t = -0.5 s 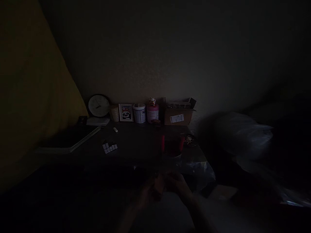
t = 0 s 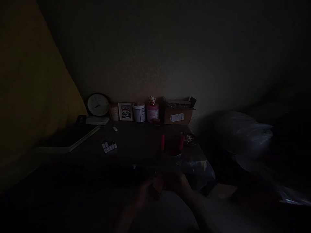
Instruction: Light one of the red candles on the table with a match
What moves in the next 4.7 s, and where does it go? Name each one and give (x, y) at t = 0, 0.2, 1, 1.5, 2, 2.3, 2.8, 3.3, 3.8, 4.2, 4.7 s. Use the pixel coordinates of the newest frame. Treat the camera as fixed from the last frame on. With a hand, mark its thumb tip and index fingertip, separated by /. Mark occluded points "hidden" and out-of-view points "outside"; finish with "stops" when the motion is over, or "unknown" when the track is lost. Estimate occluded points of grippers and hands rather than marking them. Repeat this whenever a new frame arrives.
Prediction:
small matchbox: (158, 184) (159, 185) (159, 183) (159, 181) (158, 179) (157, 181) (155, 178) (154, 177) (155, 173) stops
left hand: (155, 175)/(161, 176) (155, 176)/(160, 177) (156, 177)/(159, 173) (154, 178)/(157, 169) (153, 174)/(157, 170) (151, 171)/(155, 168) (150, 170)/(154, 168) (157, 173)/(155, 167) (153, 168)/(156, 165) (155, 170)/(158, 164) (156, 169)/(159, 163)
right hand: (167, 175)/(163, 171) (167, 177)/(163, 174) (171, 170)/(170, 169) unknown

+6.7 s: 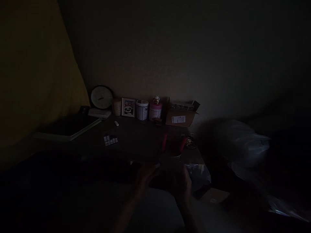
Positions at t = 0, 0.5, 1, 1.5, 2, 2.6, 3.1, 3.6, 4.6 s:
small matchbox: (155, 168) (154, 167) (153, 166) (151, 167) (151, 167) (151, 166) (151, 166) stops
wooden matchstick: hidden (171, 160) (177, 158) (176, 160) (174, 161) (174, 161) (173, 162) (173, 161) (174, 142)
right hand: (172, 169)/(167, 166) (177, 161)/(175, 162) (183, 160)/(180, 160) (180, 162)/(178, 161) (178, 164)/(175, 161) (177, 165)/(174, 161) (178, 165)/(173, 164) (177, 164)/(173, 162) (178, 145)/(177, 145)

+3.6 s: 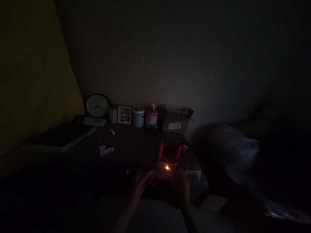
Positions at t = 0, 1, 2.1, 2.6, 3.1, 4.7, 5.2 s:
wooden matchstick: (170, 169) (170, 149) (166, 142) (166, 142) (165, 142) (194, 153) (181, 144)
right hand: (174, 172)/(170, 170) (174, 153)/(173, 152) (170, 143)/(168, 144) (169, 143)/(167, 144) (169, 143)/(167, 144) (197, 151)/(196, 154) (186, 137)/(186, 140)

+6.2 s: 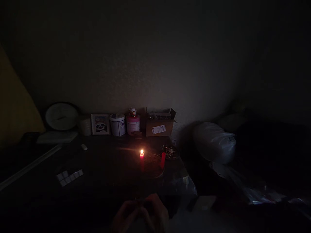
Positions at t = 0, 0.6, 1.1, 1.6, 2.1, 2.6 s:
right hand: (142, 209)/(143, 207) (137, 210)/(139, 206) (137, 211)/(138, 205) (137, 210)/(137, 207) stops

